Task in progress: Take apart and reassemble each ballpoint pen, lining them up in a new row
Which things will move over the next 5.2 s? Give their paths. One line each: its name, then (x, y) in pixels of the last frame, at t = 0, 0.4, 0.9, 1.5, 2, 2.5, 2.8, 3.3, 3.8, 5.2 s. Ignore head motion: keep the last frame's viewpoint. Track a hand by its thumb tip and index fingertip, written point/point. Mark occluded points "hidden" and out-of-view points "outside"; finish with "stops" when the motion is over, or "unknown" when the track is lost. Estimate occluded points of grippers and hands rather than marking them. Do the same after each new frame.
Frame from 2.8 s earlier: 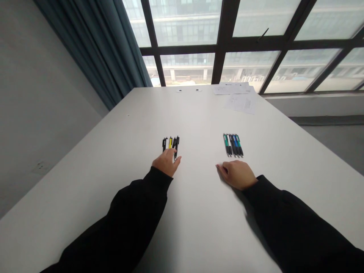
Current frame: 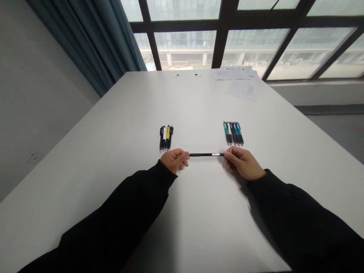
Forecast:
black ballpoint pen barrel: (206, 155) (206, 155) (205, 156) (206, 156) (208, 155) (207, 153) (207, 153) (210, 157) (194, 171) (186, 165)
silver cone pen tip: hidden hidden hidden hidden hidden hidden hidden hidden (216, 179) (209, 169)
left hand: (189, 152)/(188, 160) (188, 151)/(185, 163) (188, 151)/(184, 166) (188, 150)/(185, 165) (189, 152)/(188, 161) (191, 154)/(187, 156) (192, 157)/(187, 155) (195, 161)/(191, 161) (216, 184)/(207, 176) (207, 164)/(207, 177)
right hand: (225, 153)/(228, 160) (224, 152)/(228, 163) (225, 151)/(230, 165) (225, 151)/(230, 165) (225, 150)/(229, 161) (225, 151)/(229, 158) (224, 152)/(228, 156) (225, 152)/(228, 153) (215, 164)/(219, 175) (211, 170)/(210, 170)

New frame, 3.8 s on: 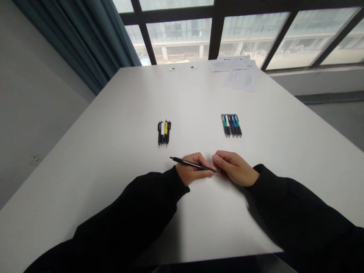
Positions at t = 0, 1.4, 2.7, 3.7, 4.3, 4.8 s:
black ballpoint pen barrel: (193, 165) (185, 160) (188, 155) (187, 154) (188, 156) (183, 153)
silver cone pen tip: (215, 171) (208, 163) (211, 157) (217, 153) stops
left hand: (215, 176)/(206, 169) (206, 157)/(206, 170) (197, 149)/(199, 165) (197, 146)/(198, 162) (207, 156)/(208, 160) (201, 152)/(202, 155)
right hand: (213, 157)/(218, 168) (210, 163)/(209, 163) (212, 163)/(209, 157) (218, 158)/(214, 148) (214, 165)/(211, 163) (218, 161)/(217, 161)

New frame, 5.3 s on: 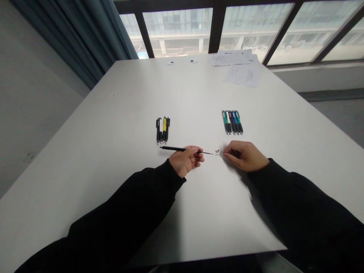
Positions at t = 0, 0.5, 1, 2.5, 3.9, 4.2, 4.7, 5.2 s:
black ballpoint pen barrel: (181, 149) (182, 150) (182, 150) (179, 149) (182, 149) (193, 155) (208, 154) (215, 157)
thin ink refill: (208, 153) (208, 153) (208, 154) (218, 157) (216, 154) stops
left hand: (199, 149)/(201, 151) (199, 149)/(200, 151) (199, 149)/(201, 152) (198, 146)/(198, 147) (200, 146)/(201, 150) (209, 153)/(213, 161) (198, 148)/(194, 148) (206, 161)/(209, 158)
right hand: (227, 155)/(227, 157) (224, 154)/(222, 154) (223, 154)/(222, 153) (232, 156)/(234, 158) (230, 154)/(230, 155) (221, 168)/(218, 157) (225, 162)/(225, 160) (233, 160)/(232, 159)

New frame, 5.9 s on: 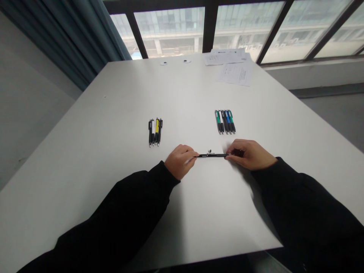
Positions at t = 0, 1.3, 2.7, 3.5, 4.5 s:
black ballpoint pen barrel: (212, 155) (211, 156) (211, 156) (210, 152) (209, 183)
left hand: (195, 157)/(199, 156) (191, 157)/(192, 157) (191, 157)/(193, 155) (190, 154)/(192, 154) (215, 183)/(210, 177)
right hand: (229, 157)/(228, 155) (230, 158)/(229, 155) (230, 158)/(229, 156) (228, 151)/(233, 154) (221, 159)/(220, 159)

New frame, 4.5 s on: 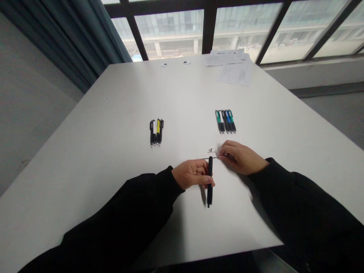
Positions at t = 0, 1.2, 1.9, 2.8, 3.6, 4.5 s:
thin ink refill: (214, 158) (231, 150) (222, 160) hidden hidden hidden
left hand: (215, 181)/(210, 176) (216, 190)/(212, 185) (217, 187)/(212, 183) (217, 184)/(211, 179) (218, 180)/(213, 176) (216, 181)/(211, 177)
right hand: (222, 158)/(221, 158) (241, 137)/(239, 139) (226, 154)/(224, 156) (217, 155)/(220, 162) (218, 154)/(218, 153) (215, 157)/(215, 158)

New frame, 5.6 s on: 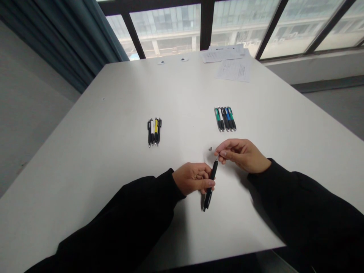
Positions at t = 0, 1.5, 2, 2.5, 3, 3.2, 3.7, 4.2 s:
silver cone pen tip: (210, 149) (221, 150) (219, 160) (219, 162) stops
right hand: (222, 155)/(219, 153) (222, 151)/(221, 149) (221, 160)/(219, 158) (220, 164)/(220, 161) (221, 164)/(220, 163) (222, 165)/(220, 164) (218, 158)/(232, 171) (221, 159)/(217, 159)

